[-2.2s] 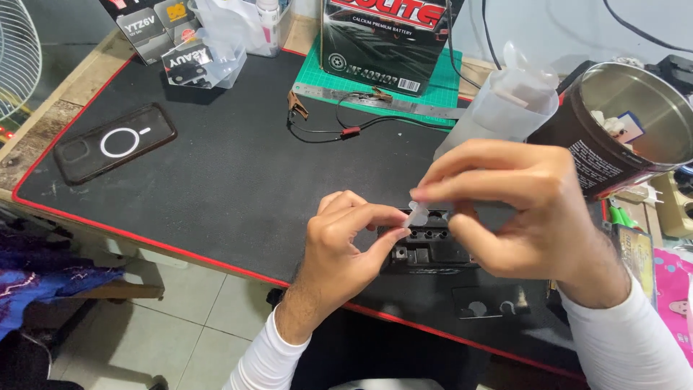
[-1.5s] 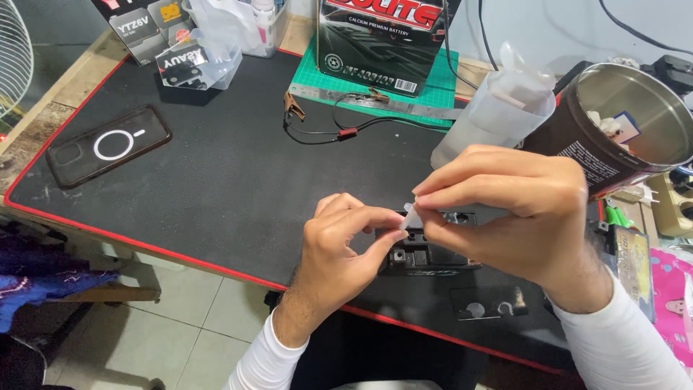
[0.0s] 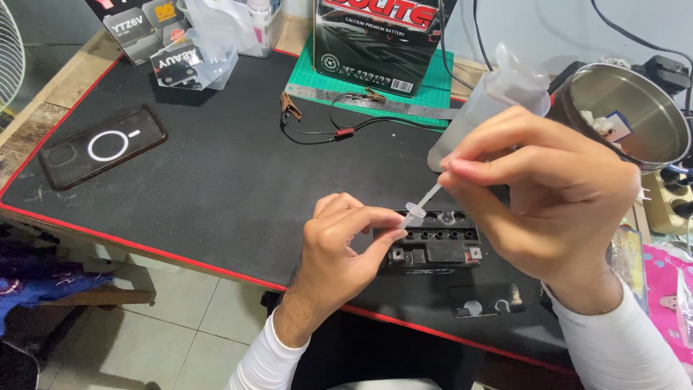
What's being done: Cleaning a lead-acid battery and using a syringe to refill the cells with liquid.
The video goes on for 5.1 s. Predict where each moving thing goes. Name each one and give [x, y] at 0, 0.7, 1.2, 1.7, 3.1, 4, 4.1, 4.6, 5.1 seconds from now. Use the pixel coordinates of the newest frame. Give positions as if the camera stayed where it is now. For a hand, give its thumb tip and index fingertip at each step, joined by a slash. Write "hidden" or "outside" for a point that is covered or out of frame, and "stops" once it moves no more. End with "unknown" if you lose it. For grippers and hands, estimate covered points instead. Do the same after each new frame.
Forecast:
clear plastic syringe: [415, 213] [409, 220] [411, 218] [438, 200] hidden hidden [557, 69] [562, 71] [557, 77]
left hand: [402, 228]/[398, 226] [403, 229]/[397, 227] [404, 231]/[398, 227] [393, 198]/[381, 169] [508, 64]/[514, 69] [553, 27]/[541, 37] [536, 28]/[538, 41] [589, 4]/[564, 18] [538, 28]/[543, 50]
right hand: [438, 174]/[452, 182] [409, 207]/[445, 227] [408, 220]/[412, 201] [431, 195]/[423, 180] [535, 74]/[539, 72] [509, 86]/[529, 81] [510, 83]/[534, 80] [521, 88]/[536, 81] [514, 84]/[535, 93]

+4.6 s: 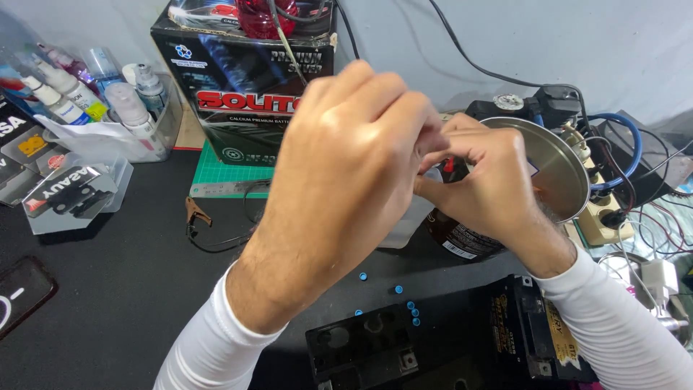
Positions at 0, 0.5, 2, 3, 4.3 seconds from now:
clear plastic syringe: [431, 175] [429, 179] [431, 181] hidden [424, 153]
left hand: [426, 125]/[402, 150] [390, 146]/[400, 170] [371, 150]/[399, 170] [397, 132]/[417, 172] [388, 175]/[409, 124]
right hand: [407, 178]/[416, 173] [398, 177]/[419, 186] [412, 167]/[445, 189] [435, 175]/[466, 189] [404, 158]/[418, 162]

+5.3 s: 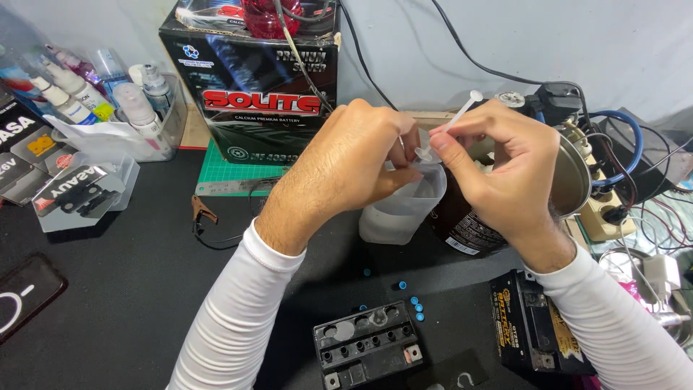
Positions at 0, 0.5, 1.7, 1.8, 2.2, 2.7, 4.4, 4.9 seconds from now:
clear plastic syringe: [426, 155] [426, 157] [434, 156] [434, 157] [436, 160] [463, 154] hidden [446, 281]
left hand: [413, 180]/[403, 159] [410, 175]/[402, 168] [413, 183]/[408, 173] [415, 184]/[409, 173] [417, 184]/[412, 174] [430, 183]/[429, 153] [270, 332]/[273, 313] [275, 373]/[280, 365]
right hand: [435, 131]/[438, 140] [461, 113]/[467, 126] [480, 102]/[485, 115] [480, 103]/[484, 116] [481, 105]/[488, 119] [525, 97]/[534, 105] unknown

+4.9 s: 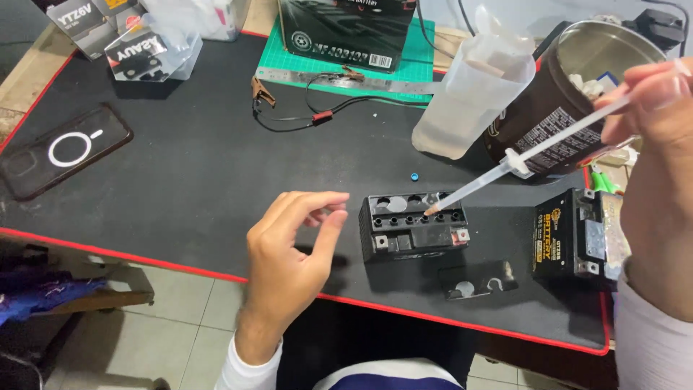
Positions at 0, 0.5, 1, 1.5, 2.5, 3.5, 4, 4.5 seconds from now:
clear plastic syringe: [515, 164] [470, 183] [438, 182] [429, 183] [424, 189] [418, 196] stops
left hand: [339, 213]/[346, 205] [414, 204]/[425, 188] [419, 204]/[419, 197] [411, 197]/[410, 198] [407, 206]/[408, 205] [399, 220]/[404, 206] stops
right hand: [654, 87]/[628, 81] [565, 113]/[583, 95] [492, 111]/[516, 108] [474, 126]/[493, 126] [458, 126]/[471, 137] [445, 145]/[468, 134] [460, 153]/[460, 155] [448, 170]/[460, 175]

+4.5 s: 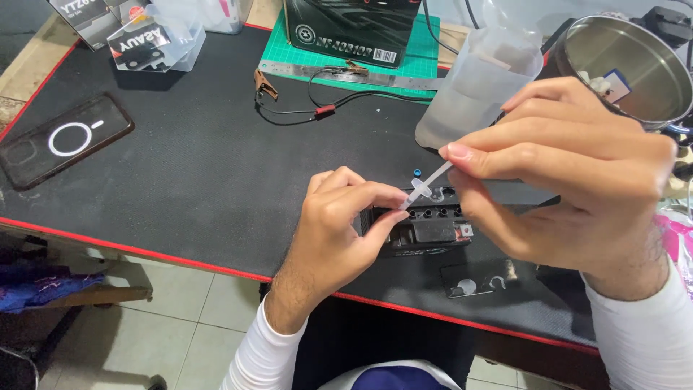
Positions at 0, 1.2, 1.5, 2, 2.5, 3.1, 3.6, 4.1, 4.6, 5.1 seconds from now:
clear plastic syringe: [421, 187] [419, 187] [423, 195] [423, 192] [423, 195] [436, 193] [662, 65] hidden hidden hidden
left hand: [401, 212]/[403, 203] [412, 184]/[426, 160] [406, 180]/[437, 173] [410, 185]/[428, 170] [404, 184]/[426, 177] [436, 192]/[437, 180] [640, 101]/[643, 36] outside outside/[548, 2] outside/[537, 1]
right hand: [451, 160]/[463, 165] [409, 199]/[442, 178] [414, 197]/[441, 158] [408, 199]/[440, 149] [412, 200]/[431, 153] [420, 192]/[422, 198] [635, 70]/[658, 53] [597, 3]/[605, 29] [543, 23]/[564, 18] [532, 33]/[552, 40]

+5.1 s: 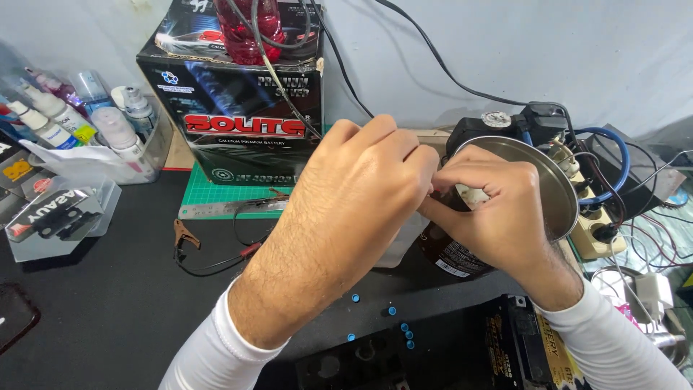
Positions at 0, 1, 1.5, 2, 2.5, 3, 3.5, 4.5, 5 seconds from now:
left hand: [385, 168]/[395, 195] [381, 161]/[404, 182] [407, 133]/[417, 173] [403, 126]/[417, 168] [395, 140]/[415, 173] [419, 126]/[424, 167] [380, 149]/[401, 181] [371, 148]/[389, 176] [385, 131]/[392, 161]
right hand: [412, 189]/[430, 198] [417, 194]/[433, 205] [436, 196]/[456, 216] [439, 194]/[462, 216] [416, 202]/[444, 210] [425, 188]/[439, 208] [419, 195]/[430, 211] [408, 197]/[418, 200] [405, 208]/[411, 183]

